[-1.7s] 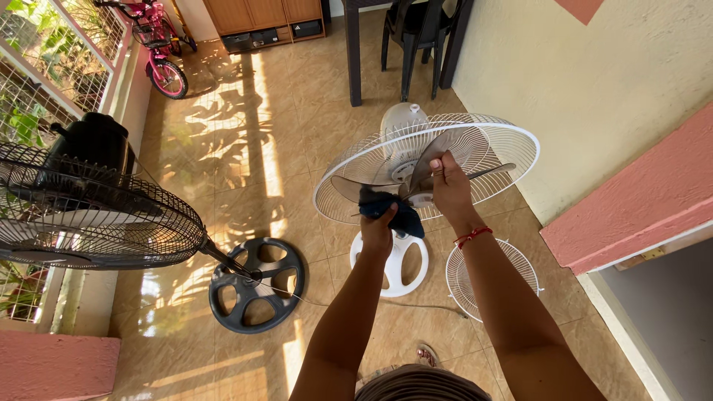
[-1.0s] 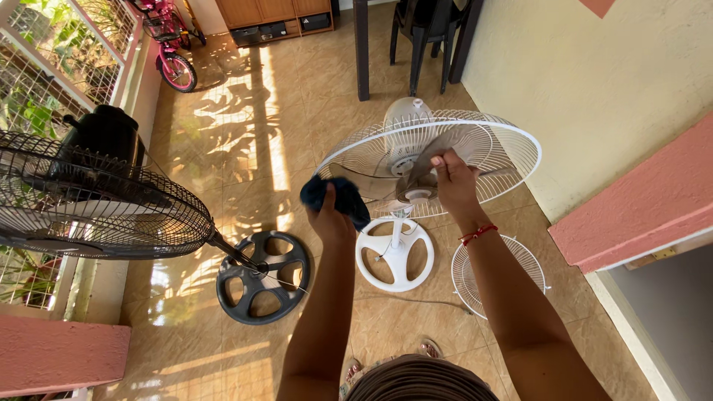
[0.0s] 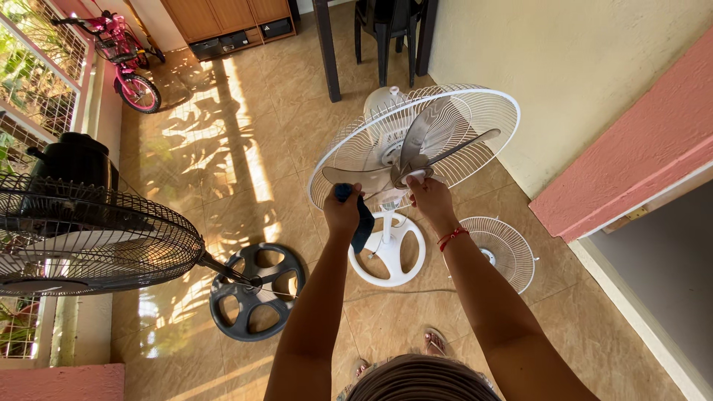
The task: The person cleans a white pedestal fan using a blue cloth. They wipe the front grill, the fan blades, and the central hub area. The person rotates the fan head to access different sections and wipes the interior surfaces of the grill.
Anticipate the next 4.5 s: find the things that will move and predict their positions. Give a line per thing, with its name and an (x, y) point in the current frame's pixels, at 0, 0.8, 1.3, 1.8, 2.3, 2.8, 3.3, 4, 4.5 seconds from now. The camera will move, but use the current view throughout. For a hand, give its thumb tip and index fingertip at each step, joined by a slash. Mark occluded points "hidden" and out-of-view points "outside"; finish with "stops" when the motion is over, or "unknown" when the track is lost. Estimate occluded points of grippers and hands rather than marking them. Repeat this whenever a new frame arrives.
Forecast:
white pedestal fan: (401, 164) (407, 156) (405, 160) (407, 159) (402, 157) (401, 152) (412, 152) (412, 170) (415, 168)
right hand: (408, 177)/(411, 191) (421, 171)/(418, 180) (426, 169)/(421, 173) (426, 170)/(426, 174) (431, 164)/(416, 175) (416, 165)/(422, 168) (409, 179)/(423, 179) (410, 195)/(422, 192) (409, 193)/(420, 190)

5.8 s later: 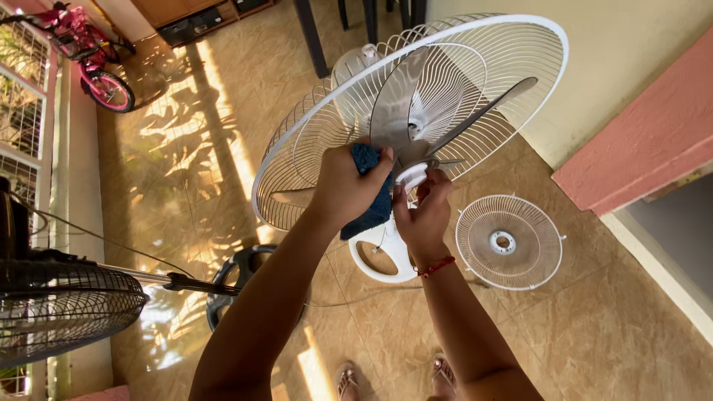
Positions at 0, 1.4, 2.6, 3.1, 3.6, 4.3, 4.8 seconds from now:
blue cloth: (373, 195) (364, 194) (373, 219) (368, 234) (370, 236) (365, 237) (366, 226)
left hand: (391, 153)/(384, 156) (379, 151)/(384, 154) (384, 182)/(390, 179) (378, 187)/(385, 185) (385, 194)/(390, 188) (379, 194)/(382, 188) (373, 181)/(377, 177)
right hand: (397, 185)/(427, 171) (455, 181)/(423, 187) (446, 163)/(435, 175) (430, 178)/(446, 172) (444, 172)/(442, 174) (442, 166)/(437, 177) (428, 155)/(431, 165)

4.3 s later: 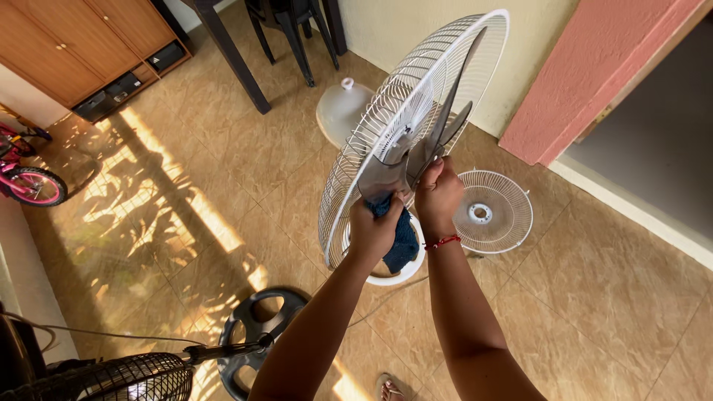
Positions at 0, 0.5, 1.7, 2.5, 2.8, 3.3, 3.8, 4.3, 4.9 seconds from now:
blue cloth: (399, 234) (395, 225) (451, 151) (469, 107) (450, 119) (490, 107) (430, 164) (478, 111) (449, 121)
white pedestal fan: (403, 150) (400, 151) (418, 155) (422, 146) (423, 149) (410, 149) (413, 149) (429, 149) (423, 148)
left hand: (400, 194)/(398, 189) (389, 185)/(390, 181) (413, 123)/(405, 115) (402, 138)/(400, 132) (398, 145)/(396, 138) (370, 193)/(381, 197) (409, 135)/(402, 123) (397, 154)/(385, 146) (391, 159)/(383, 148)
right hand: (437, 157)/(432, 167) (425, 150)/(426, 158) (455, 145)/(456, 134) (472, 77)/(479, 66) (454, 121)/(461, 111) (497, 80)/(486, 78) (421, 128)/(410, 121) (496, 50)/(480, 43) (455, 121)/(452, 99)

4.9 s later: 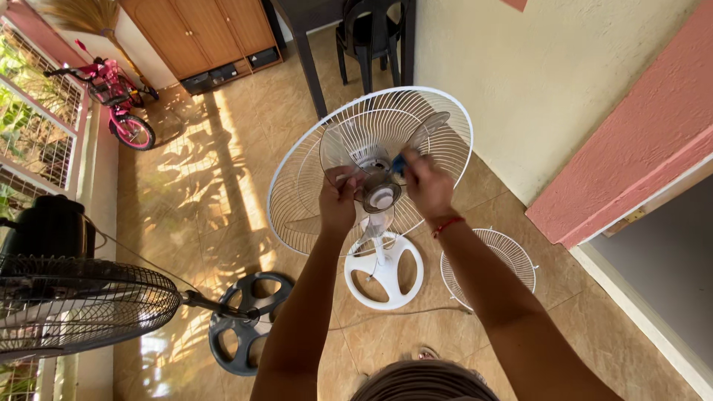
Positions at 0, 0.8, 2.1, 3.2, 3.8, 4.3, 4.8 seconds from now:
blue cloth: (400, 166) (418, 155) (436, 180) (381, 201) (383, 199) (388, 152) (403, 209)
right hand: (406, 168)/(404, 150) (423, 144)/(421, 127) (439, 156)/(428, 149) (377, 166)/(380, 166) (380, 169)/(382, 169) (398, 113)/(394, 112) (410, 175)/(417, 176)

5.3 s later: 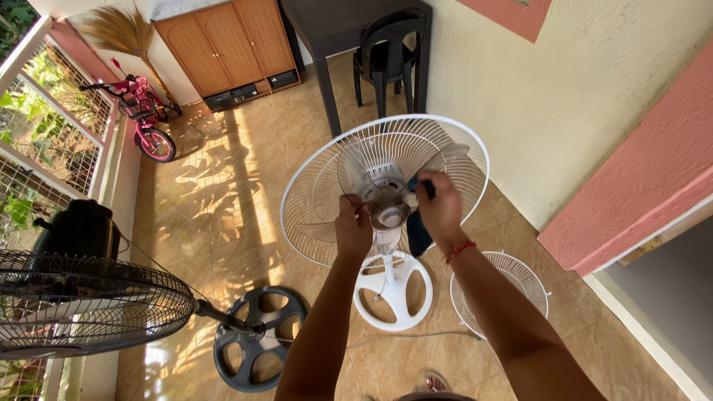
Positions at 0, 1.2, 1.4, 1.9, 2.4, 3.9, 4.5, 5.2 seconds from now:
blue cloth: (418, 214) (412, 202) (443, 184) (416, 215) (437, 191) (391, 205) (406, 176) (445, 236)
left hand: (364, 207)/(358, 201) (364, 209)/(358, 206) (366, 210)/(359, 206) (367, 206)/(361, 203) (364, 206)/(359, 202) (369, 201)/(372, 195) (372, 209)/(373, 199) (425, 245)/(415, 244)
right hand: (417, 185)/(420, 177) (416, 181)/(417, 173) (455, 144)/(456, 137) (398, 212)/(395, 194) (425, 192)/(420, 187) (388, 175)/(387, 173) (420, 136)/(408, 137) (468, 216)/(449, 209)

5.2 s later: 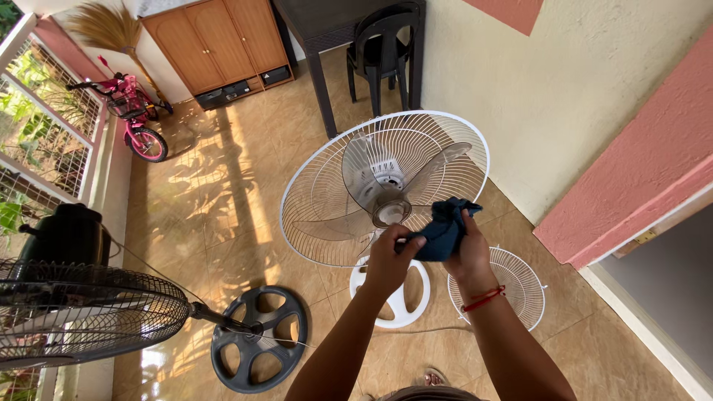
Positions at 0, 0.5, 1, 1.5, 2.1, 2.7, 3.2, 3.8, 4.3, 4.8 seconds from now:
blue cloth: (442, 232) (428, 261) (406, 211) (422, 185) (325, 253) (306, 294) (312, 229) (337, 223) (335, 211) (346, 194)
left hand: (423, 241)/(412, 240) (436, 218)/(426, 215) (388, 205)/(392, 187) (391, 208)/(384, 180) (304, 242)/(306, 232) (268, 228)/(263, 222) (284, 182)/(312, 169) (302, 199)/(309, 177) (305, 200)/(309, 178) (299, 206)/(307, 178)
right hand: (464, 211)/(445, 205) (441, 231)/(432, 227) (406, 188)/(412, 182) (434, 160)/(437, 157) (317, 257)/(317, 258) (322, 271)/(305, 264) (284, 240)/(303, 217) (327, 204)/(324, 190) (310, 195)/(319, 180) (315, 179)/(334, 162)

